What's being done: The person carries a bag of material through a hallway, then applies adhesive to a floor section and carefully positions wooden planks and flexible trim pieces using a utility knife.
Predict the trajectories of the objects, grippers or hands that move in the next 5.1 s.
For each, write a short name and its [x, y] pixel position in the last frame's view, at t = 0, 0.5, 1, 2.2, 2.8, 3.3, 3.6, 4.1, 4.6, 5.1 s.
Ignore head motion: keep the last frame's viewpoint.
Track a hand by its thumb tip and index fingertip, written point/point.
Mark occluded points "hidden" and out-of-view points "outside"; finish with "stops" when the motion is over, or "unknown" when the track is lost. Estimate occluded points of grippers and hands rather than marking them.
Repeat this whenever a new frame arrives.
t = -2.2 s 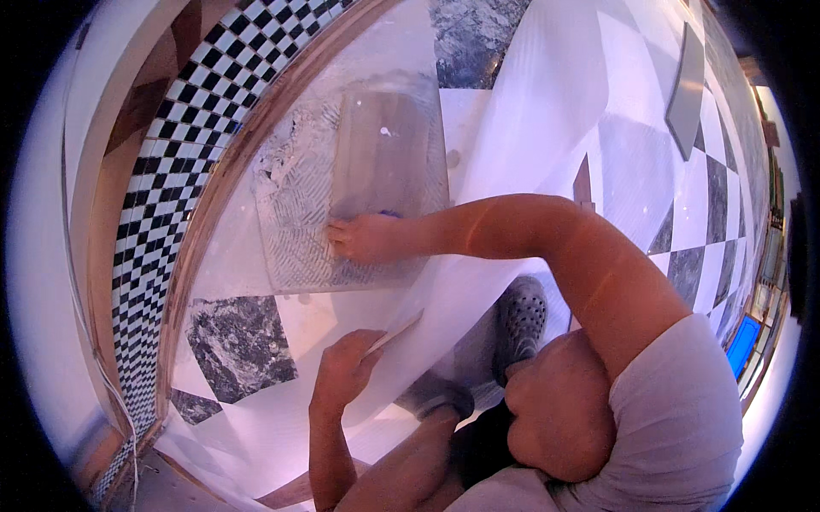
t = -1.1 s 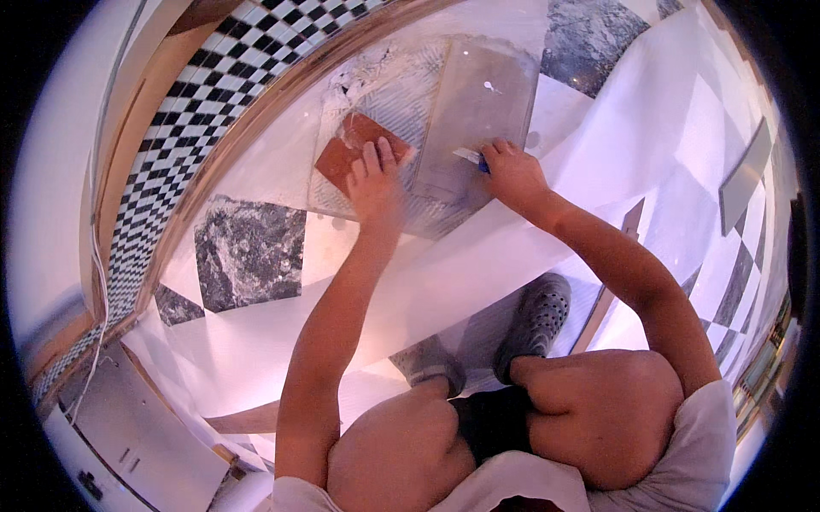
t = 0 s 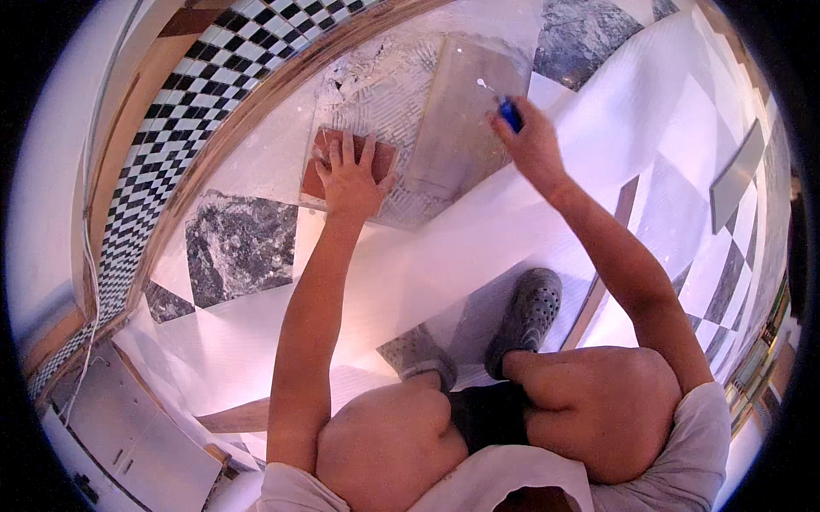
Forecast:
blue utility knife: [509, 113] [625, 222] [586, 262] [573, 283] stops
medium wood-look trim strip: hidden [605, 274] [605, 274] [605, 274] [617, 283] [669, 256] [484, 224] [504, 218] [424, 196] [330, 194]
white foam underlay sheet: [474, 256] [474, 256] [474, 256] [503, 213] [491, 260] [489, 267] [479, 272] [471, 280] [480, 293] [466, 289]
left hand: [396, 177]/[374, 136] [433, 217]/[417, 182] [395, 201]/[384, 162] [388, 205]/[394, 179] [458, 275]/[465, 250] [477, 266]/[472, 235] [484, 257]/[469, 228] [464, 264]/[457, 248] [479, 270]/[471, 260] [443, 252]/[441, 245]
right hand: [495, 119]/[506, 107] [612, 212]/[618, 212] [578, 262]/[591, 257] [585, 292]/[602, 288] [608, 285]/[625, 285] [641, 265]/[659, 259] [534, 223]/[521, 185] [547, 218]/[530, 186] [457, 144]/[435, 143] [355, 204]/[357, 201]

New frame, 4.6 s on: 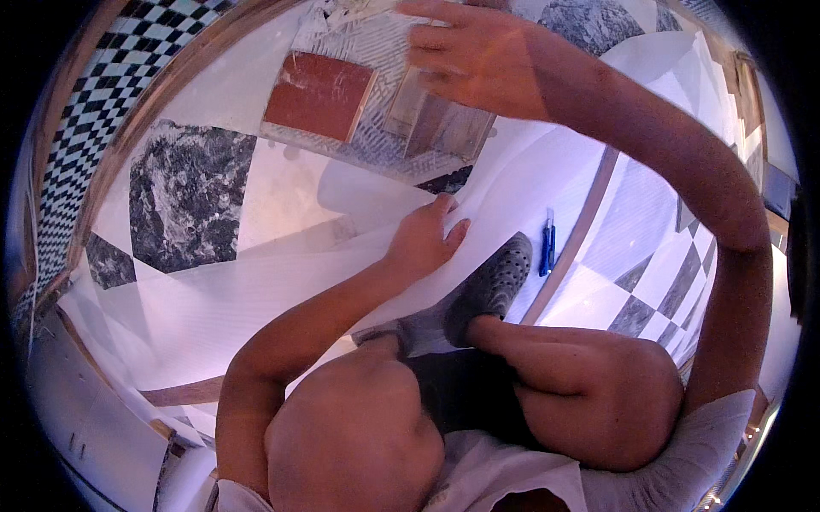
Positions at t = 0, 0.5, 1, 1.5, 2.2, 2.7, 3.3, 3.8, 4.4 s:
small wood-look plank piece with red backing: [318, 96] [318, 96] [318, 96] [318, 96] [318, 96] [318, 96] [318, 96] [318, 96] [344, 52]
medium wood-look trim strip: [429, 113] [306, 116] [309, 138] [322, 130] [319, 124] [310, 122] [303, 198] [304, 187] [309, 177]
white foam underlay sheet: [461, 243] [445, 238] [427, 234] [435, 243] [426, 249] [419, 226] stops
left hand: [459, 219]/[450, 209] [420, 197]/[417, 191] [340, 152]/[346, 148] [339, 145]/[343, 143] [342, 138]/[346, 141] [340, 138]/[345, 139] [322, 199]/[308, 189] [338, 195]/[328, 168] [332, 193]/[328, 158]
right hand: [469, 70]/[445, 65] [330, 133]/[332, 131] [376, 159]/[347, 146] [466, 232]/[460, 226] [449, 216]/[446, 210] [362, 144]/[370, 127] [352, 188]/[354, 176] [362, 159]/[360, 135] [362, 98]/[355, 34]

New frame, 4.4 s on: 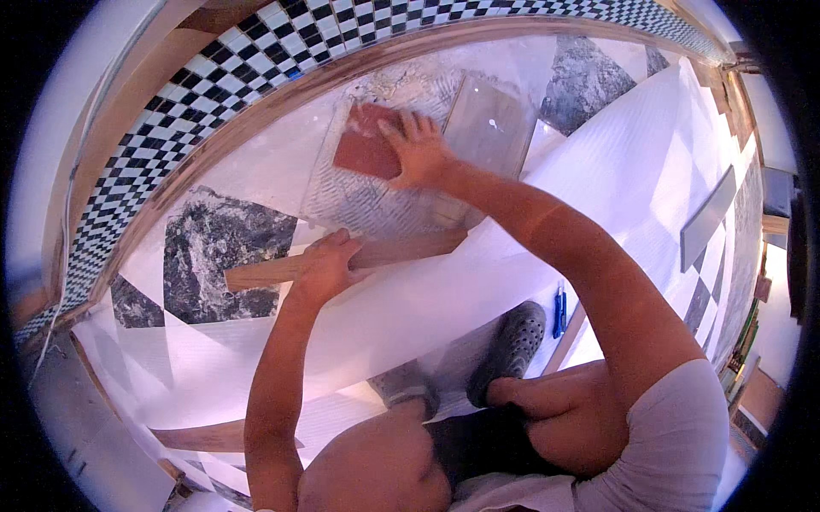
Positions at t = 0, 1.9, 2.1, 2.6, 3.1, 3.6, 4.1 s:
small wood-look plank piece with red backing: [378, 141] [397, 118] [397, 116] [406, 107] [415, 105] stops
medium wood-look trim strip: [348, 257] [363, 232] stops
left hand: [369, 272]/[364, 240] [364, 146]/[363, 145] [369, 138]/[366, 138] [376, 129]/[378, 144] [387, 134]/[367, 128] [392, 141]/[361, 105] [390, 140]/[358, 105]
right hand: [392, 182]/[385, 121] [437, 111]/[428, 104] [454, 111]/[451, 104] [444, 145]/[446, 122] [440, 151]/[448, 117] [432, 152]/[448, 118] [431, 152]/[445, 118]

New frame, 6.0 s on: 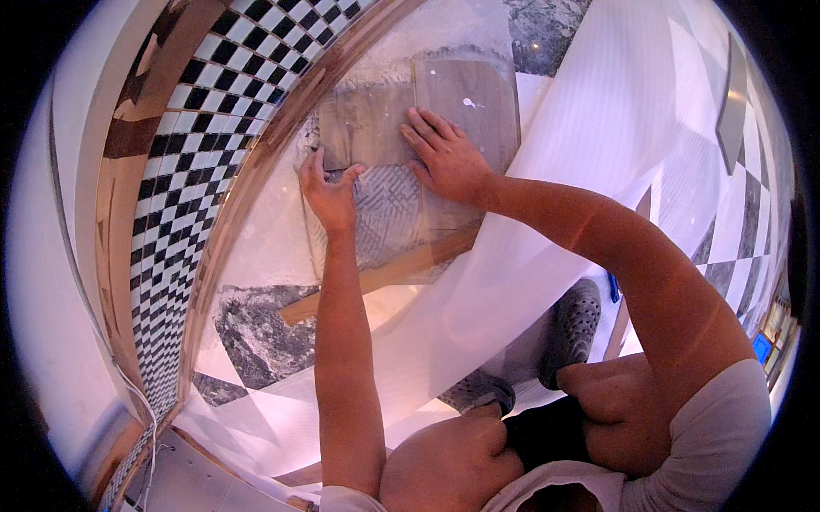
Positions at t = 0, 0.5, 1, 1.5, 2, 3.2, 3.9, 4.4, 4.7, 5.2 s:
medium wood-look trim strip: [381, 276] [381, 276] [378, 271] [364, 267] [370, 268] [348, 263] [336, 254] [349, 256] [338, 259] [332, 260]
white foam underlay sheet: [487, 292] [487, 292] [487, 292] [496, 310] [501, 333] [396, 362] stops
left hand: [361, 167]/[321, 149] [378, 220]/[354, 201] [385, 282]/[376, 257] [359, 280]/[356, 252] [368, 280]/[371, 255] [330, 261]/[316, 237] [302, 274]/[292, 243] [315, 261]/[299, 249] [313, 264]/[305, 265] [303, 262]/[291, 260]

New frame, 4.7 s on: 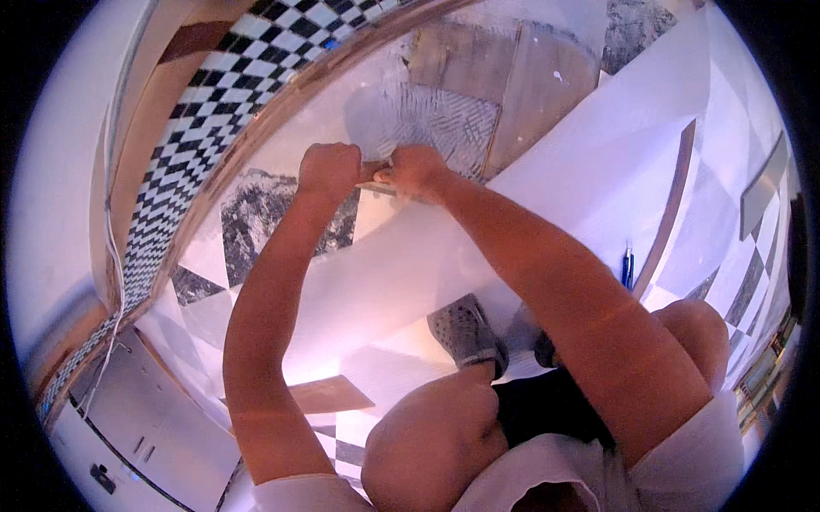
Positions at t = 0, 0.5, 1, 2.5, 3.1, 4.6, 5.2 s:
medium wood-look trim strip: [384, 173] [379, 173] [383, 174] [417, 191] [430, 194] stops
long wood-look trim strip: [670, 215] [670, 215] [670, 215] [670, 215] [670, 215] [597, 133] [548, 218]
short wood-look strip offcut: hidden hidden hidden [367, 231] [426, 242] [517, 283] [508, 281]
left hand: [359, 169]/[349, 169] [351, 164]/[336, 160] [360, 161]/[341, 150] [383, 225]/[375, 225] [435, 250]/[418, 238] [525, 292]/[543, 278] [452, 234]/[454, 209]
right hand: [380, 181]/[402, 178] [382, 180]/[397, 173] [385, 180]/[397, 173] [378, 171]/[398, 169] [660, 191]/[671, 186] [708, 252]/[724, 226] [574, 242]/[554, 205]

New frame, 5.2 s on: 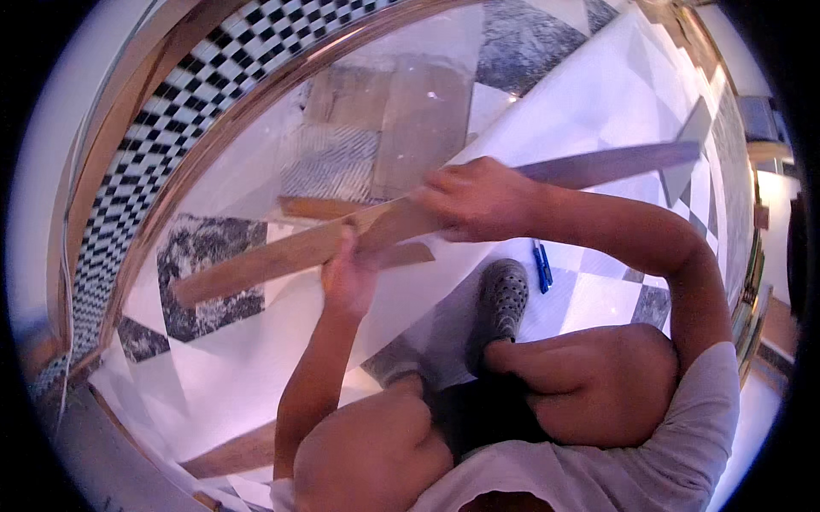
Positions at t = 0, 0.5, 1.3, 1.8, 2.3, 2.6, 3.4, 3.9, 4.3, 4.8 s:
long wood-look trim strip: [429, 211] [294, 226] [254, 273] [269, 261] [245, 278] [249, 278] [244, 285] [227, 305] [239, 292] [223, 333]
white foam underlay sheet: [436, 282] [436, 282] [408, 278] [417, 291] [313, 305] stops
left hand: [340, 235]/[344, 216] [132, 328]/[139, 309] [142, 326]/[145, 315] [153, 307]/[157, 298] [169, 305]/[171, 297] [174, 305]/[174, 298] [178, 309]/[173, 304] [169, 330]/[159, 330] [168, 332]/[167, 326] [173, 351]/[175, 338]
right hand: [457, 226]/[425, 191] [479, 165]/[467, 136] [424, 233]/[427, 227] [445, 274]/[451, 266] [372, 250]/[380, 241] [282, 255]/[292, 238] [283, 261]/[300, 262] [290, 262]/[303, 257] [312, 261]/[299, 234] [278, 233]/[265, 192]

